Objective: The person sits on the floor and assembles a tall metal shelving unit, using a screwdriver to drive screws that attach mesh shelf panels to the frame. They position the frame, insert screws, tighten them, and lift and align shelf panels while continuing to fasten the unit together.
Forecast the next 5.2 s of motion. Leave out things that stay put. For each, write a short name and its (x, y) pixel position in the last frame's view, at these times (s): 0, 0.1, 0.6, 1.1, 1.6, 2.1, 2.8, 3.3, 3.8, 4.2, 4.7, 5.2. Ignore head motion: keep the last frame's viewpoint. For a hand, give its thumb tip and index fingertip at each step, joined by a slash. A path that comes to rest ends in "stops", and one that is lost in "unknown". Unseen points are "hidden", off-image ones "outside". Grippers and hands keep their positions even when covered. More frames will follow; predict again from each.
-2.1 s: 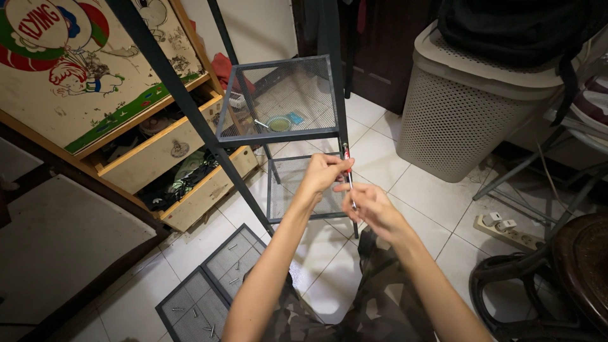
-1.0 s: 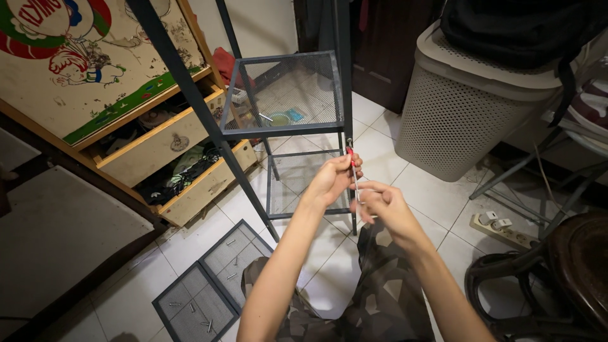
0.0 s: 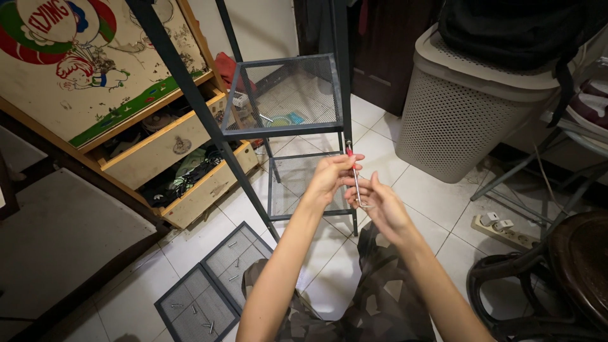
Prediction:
hex key screwdriver with red grip: (355, 175) (356, 174) (353, 173) (352, 173) (351, 174) (353, 186) (348, 224) (356, 203) (361, 157) (352, 164) (328, 184) (380, 152)
silver screw: (349, 143) (349, 143) (350, 143) (350, 143) (350, 145) (349, 148) (267, 110) stops
left hand: (353, 158)/(361, 159) (352, 158)/(362, 156) (349, 160)/(355, 160) (350, 155)/(357, 152) (343, 143)/(352, 148) (346, 151)/(353, 156) (276, 116)/(271, 120) (271, 127)/(258, 115) (234, 151)/(214, 139) (224, 147)/(215, 139) (209, 126)/(204, 117) (270, 179)/(265, 173)
right hand: (363, 182)/(347, 183) (364, 180)/(347, 182) (354, 180)/(350, 187) (350, 180)/(348, 185) (346, 184)/(353, 188) (347, 206)/(355, 207) (343, 237)/(352, 237) (354, 217)/(355, 219) (348, 171)/(352, 162) (341, 175)/(344, 171) (312, 190)/(324, 185) (364, 156)/(367, 156)

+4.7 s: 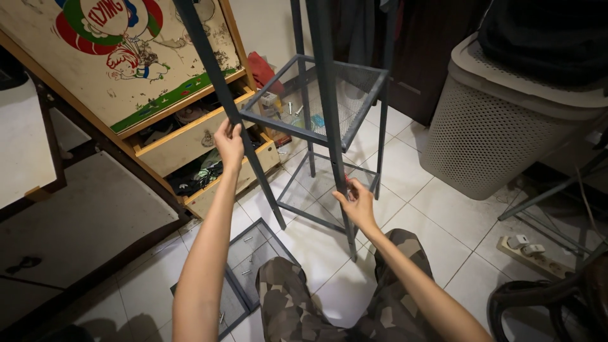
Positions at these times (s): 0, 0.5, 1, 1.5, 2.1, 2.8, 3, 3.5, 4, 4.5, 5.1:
dark metal shelving unit with mesh shelves: (317, 101) (316, 101) (317, 103) (316, 103) (322, 94) (322, 96) (322, 97) (322, 98) (334, 94) (342, 98) (341, 98)
hex key screwdriver with red grip: (349, 188) (405, 161) (390, 94) (382, 102) (392, 138) (391, 143) (390, 143) (390, 154) (398, 154) (403, 165) (418, 161)
left hand: (238, 122)/(234, 113) (291, 179)/(287, 172) (344, 197)/(330, 185) (337, 203)/(328, 188) (281, 188)/(276, 169) (282, 196)/(274, 183) (287, 211)/(275, 196) (278, 206)/(271, 192) (284, 203)/(279, 187) (288, 200)/(281, 187) (285, 201)/(275, 183)
right hand: (332, 193)/(344, 190) (388, 163)/(391, 164) (376, 102)/(388, 80) (368, 98)/(374, 94) (383, 132)/(392, 129) (386, 139)/(396, 135) (386, 139)/(396, 133) (389, 156)/(394, 148) (396, 153)/(408, 142) (401, 163)/(413, 156) (413, 170)/(419, 158)

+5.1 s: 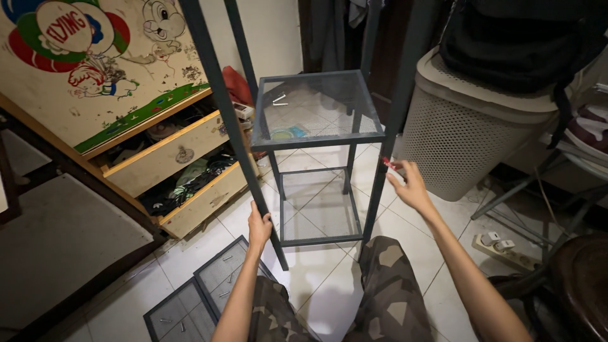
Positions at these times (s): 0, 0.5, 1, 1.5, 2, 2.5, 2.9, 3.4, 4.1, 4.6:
dark metal shelving unit with mesh shelves: (316, 109) (312, 109) (306, 111) (300, 115) (303, 114) stops
hex key screwdriver with red grip: (393, 167) (430, 161) (410, 134) (403, 111) (402, 109) (396, 124) (394, 128) (397, 119) (409, 133) (405, 170)
left hand: (266, 213)/(255, 196) (288, 216)/(264, 203) (381, 156)/(367, 142) (372, 158)/(372, 156) (377, 158)/(377, 154) (381, 158)/(381, 154) (381, 157)/(381, 152) (381, 156)/(381, 153) (378, 159)/(375, 151) (314, 142)/(301, 133)
right hand: (389, 176)/(394, 164) (421, 164)/(417, 175) (401, 159)/(404, 158) (394, 140)/(392, 134) (392, 140)/(391, 132) (394, 137)/(391, 133) (392, 135)/(390, 134) (392, 134)/(394, 135) (398, 140)/(394, 138) (400, 148)/(391, 146)

